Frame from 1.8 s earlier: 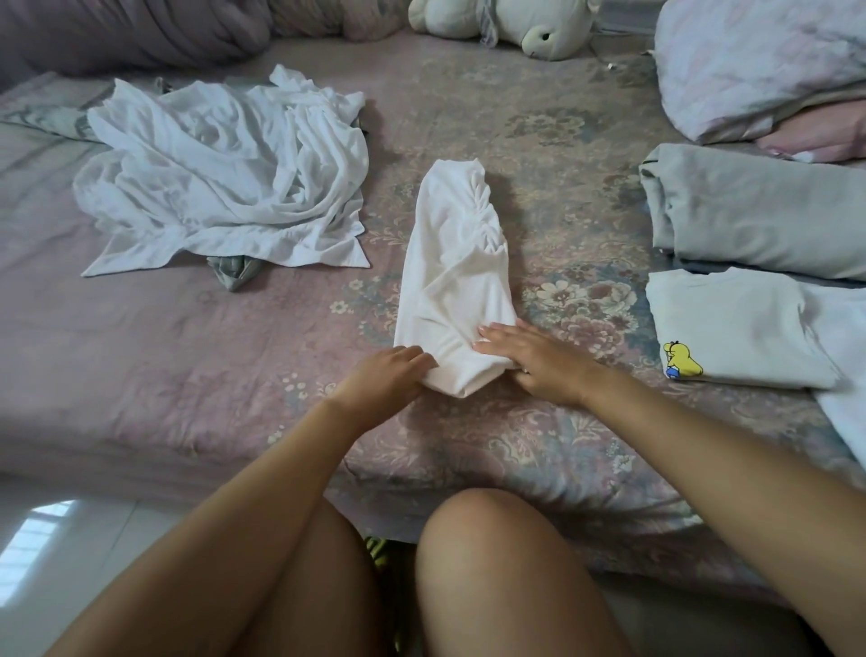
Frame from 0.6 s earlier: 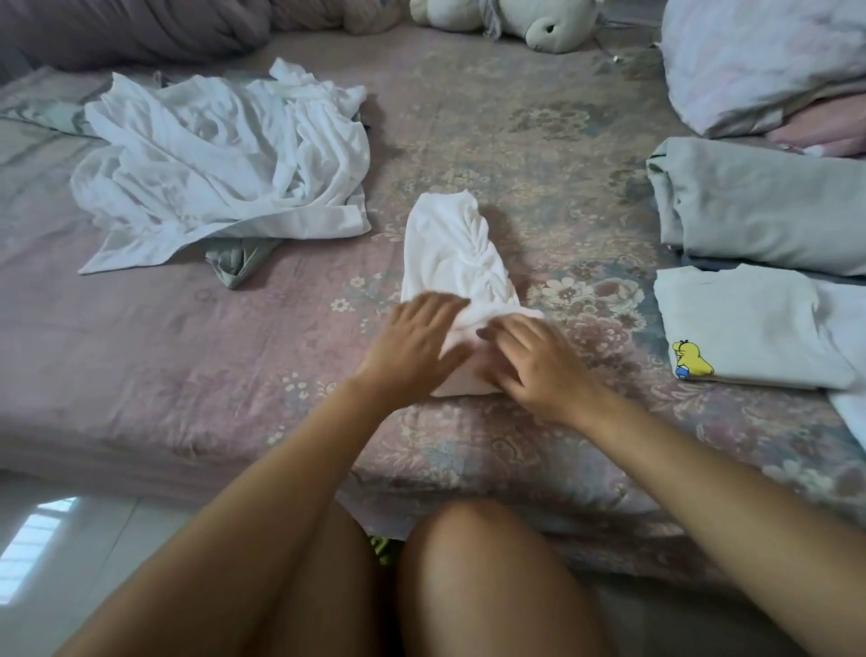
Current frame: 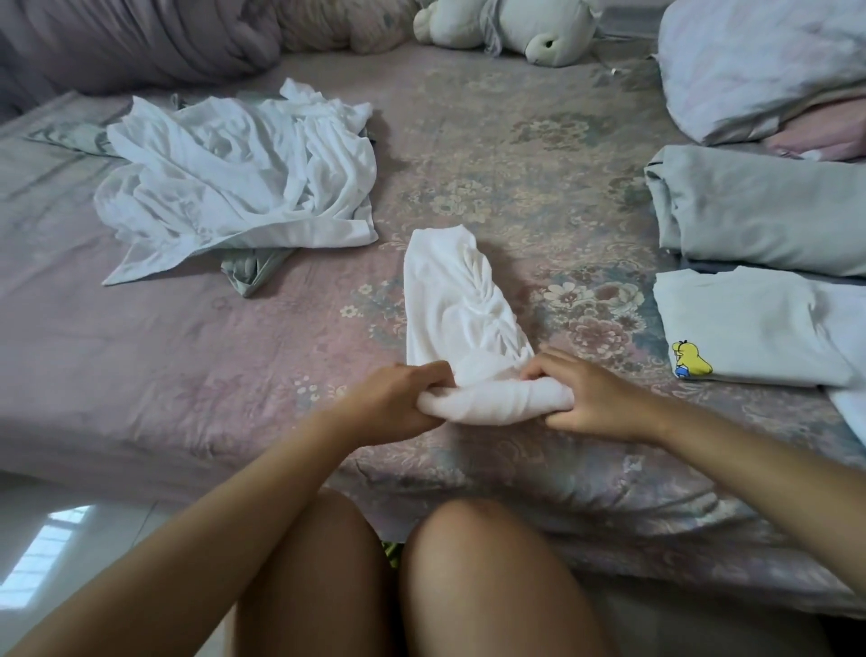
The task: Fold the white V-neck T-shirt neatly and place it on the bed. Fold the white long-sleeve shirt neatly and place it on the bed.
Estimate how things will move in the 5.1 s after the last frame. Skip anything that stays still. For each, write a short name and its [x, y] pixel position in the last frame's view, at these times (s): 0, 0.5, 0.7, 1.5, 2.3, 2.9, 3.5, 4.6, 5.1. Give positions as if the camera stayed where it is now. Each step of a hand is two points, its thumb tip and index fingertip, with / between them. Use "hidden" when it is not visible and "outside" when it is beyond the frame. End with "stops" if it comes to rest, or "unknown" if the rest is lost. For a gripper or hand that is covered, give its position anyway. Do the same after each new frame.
white V-neck T-shirt: [470, 339] [465, 314] [465, 323] [471, 321] [479, 321] [476, 312] [476, 316] [521, 284] [726, 316]
left hand: [449, 408]/[450, 391] [415, 307]/[409, 317] [412, 320]/[404, 322] [433, 346]/[426, 317] [421, 291]/[422, 322] [433, 338]/[416, 356] [403, 280]/[407, 254] [494, 315]/[540, 270] [730, 369]/[726, 313]
right hand: [544, 416]/[518, 380] [504, 307]/[513, 299] [517, 322]/[516, 306] [507, 335]/[509, 303] [555, 307]/[556, 319] [512, 327]/[520, 352] [533, 274]/[546, 244] [587, 307]/[559, 280] [739, 370]/[747, 304]

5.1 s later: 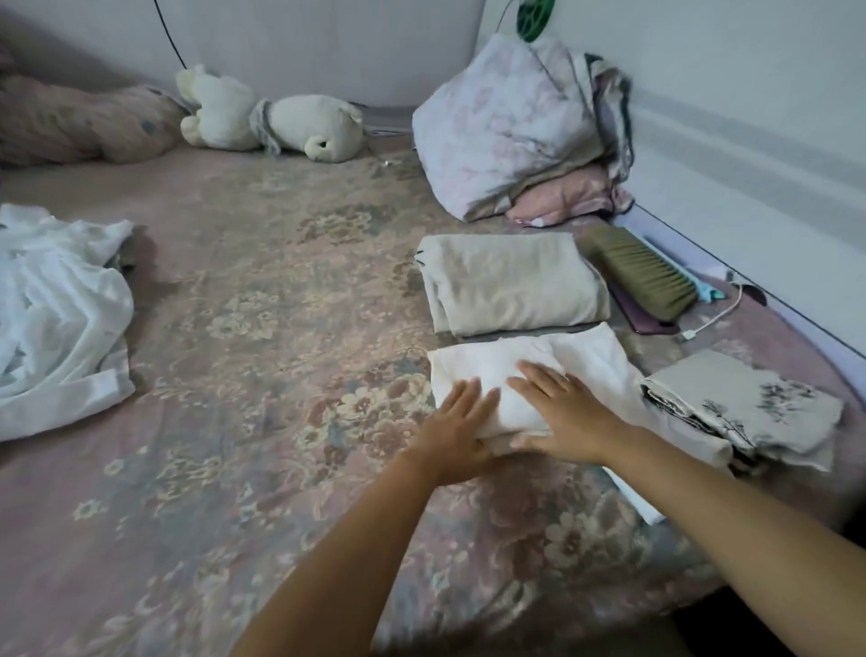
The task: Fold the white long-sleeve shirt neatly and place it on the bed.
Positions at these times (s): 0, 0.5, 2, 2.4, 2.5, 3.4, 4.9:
white long-sleeve button shirt: [57, 322] [57, 322] outside outside outside outside outside
left hand: [501, 447]/[491, 388] [409, 448]/[392, 413] [100, 565]/[90, 503] [167, 595]/[173, 567] [150, 605]/[162, 581] [110, 594]/[104, 600] unknown
right hand: [508, 444]/[505, 375] [459, 448]/[453, 386] [218, 501]/[240, 508] [297, 495]/[302, 503] [323, 510]/[302, 500] [308, 489]/[304, 466] outside

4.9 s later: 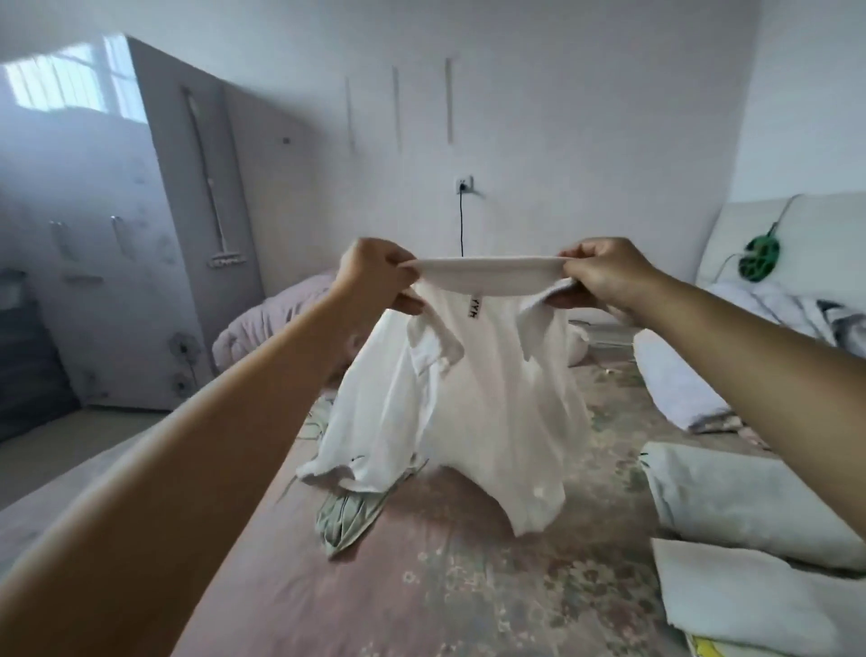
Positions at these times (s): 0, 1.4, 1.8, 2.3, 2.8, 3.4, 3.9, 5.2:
white long-sleeve button shirt: [467, 386] [510, 281] [495, 290] [474, 328] [474, 446] [485, 515] [483, 542] [482, 525]
left hand: [410, 270]/[419, 273] [410, 55]/[385, 68] [374, 109]/[363, 100] [385, 116]/[361, 134] [415, 298]/[400, 313] [449, 416]/[441, 431] [448, 470]/[445, 460] [470, 460]/[471, 467]
right hand: [568, 271]/[552, 261] [594, 17]/[649, 25] [585, 52]/[593, 66] [565, 83]/[562, 130] [515, 281]/[537, 304] [514, 415]/[526, 432] [516, 448]/[526, 447] [500, 467]/[503, 473]

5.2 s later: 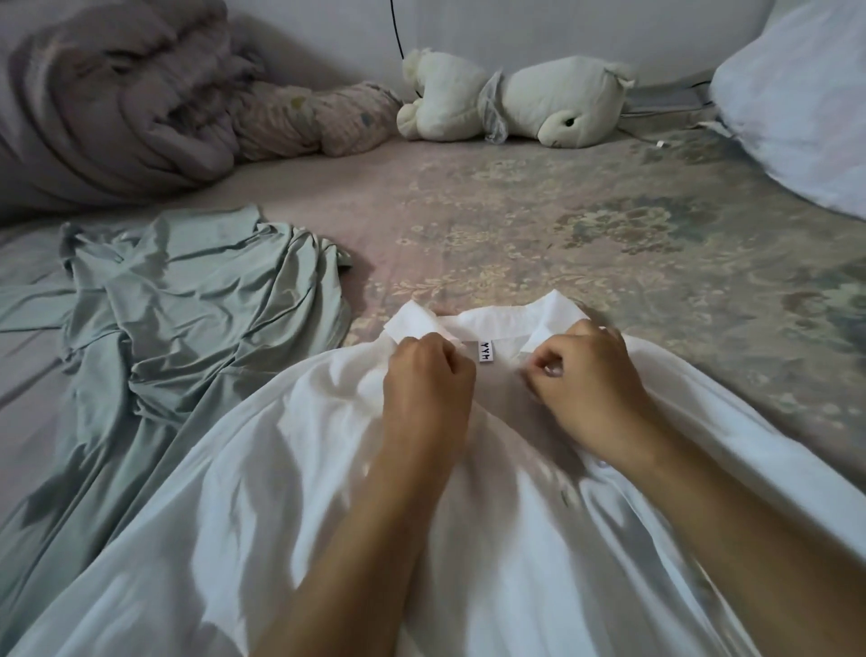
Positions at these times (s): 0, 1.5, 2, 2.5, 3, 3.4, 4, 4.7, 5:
white long-sleeve button shirt: [494, 515] [494, 529] [498, 531] [505, 530] [503, 533] [539, 593] [567, 620] [556, 621] [547, 615]
left hand: [446, 352]/[449, 369] [486, 368]/[500, 367] [491, 364]/[497, 374] [501, 367]/[501, 369] [480, 351]/[490, 354] [563, 527]/[464, 416] [565, 542]/[560, 525] [558, 479]/[510, 442] [521, 515]/[479, 472]
right hand: [525, 359]/[531, 371] [503, 356]/[512, 382] [501, 347]/[511, 377] [510, 351]/[515, 379] [511, 346]/[509, 357] [546, 424]/[542, 411] [582, 481]/[589, 486] [567, 456]/[570, 475] [561, 454]/[564, 473]

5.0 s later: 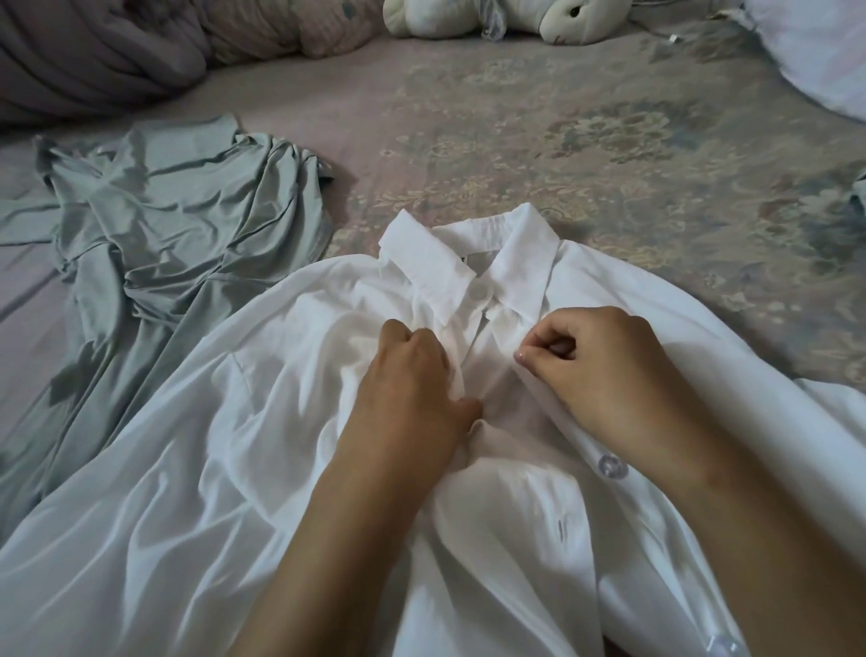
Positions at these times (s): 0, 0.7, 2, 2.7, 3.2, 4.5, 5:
white long-sleeve button shirt: [494, 467] [491, 457] [486, 462] [487, 464] [522, 541] [523, 534] [528, 527]
left hand: [479, 394]/[444, 361] [467, 344]/[490, 355] [484, 342]/[495, 380] [482, 333]/[488, 342] outside [519, 484]/[557, 518] [523, 479]/[548, 510]
right hand: [516, 343]/[517, 358] [505, 344]/[510, 374] [500, 331]/[504, 361] [506, 345]/[502, 358] [576, 481]/[577, 481] [544, 471]/[542, 490] [544, 478]/[541, 507]

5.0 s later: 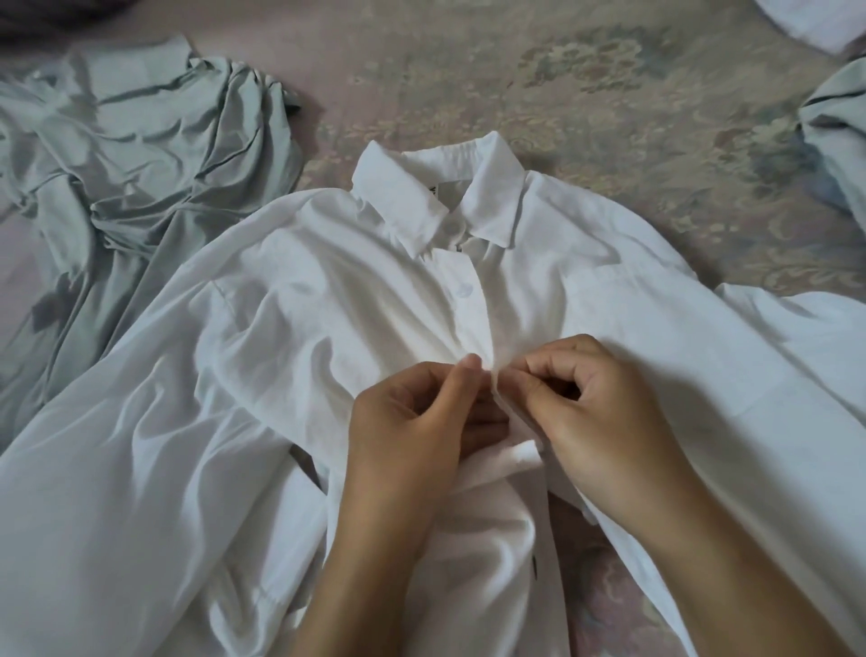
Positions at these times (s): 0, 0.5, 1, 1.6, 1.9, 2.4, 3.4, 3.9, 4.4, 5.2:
white long-sleeve button shirt: [487, 406] [488, 410] [490, 416] [539, 481] [554, 559] [539, 515] [521, 518] [522, 532] [518, 521] [530, 517]
left hand: [483, 367]/[503, 390] [507, 375]/[510, 386] [475, 362]/[499, 372] outside/[522, 581] outside [529, 579]/[511, 559] [493, 529]/[538, 565] [508, 524]/[555, 560] [493, 506]/[523, 522] [530, 528]/[538, 536]
right hand: [501, 368]/[499, 390] [496, 363]/[489, 376] [515, 357]/[507, 370] [593, 547]/[595, 499] [627, 527]/[621, 540] [561, 523]/[575, 524] [539, 503]/[571, 565] [551, 504]/[537, 536] [539, 502]/[529, 539] [554, 490]/[531, 528]

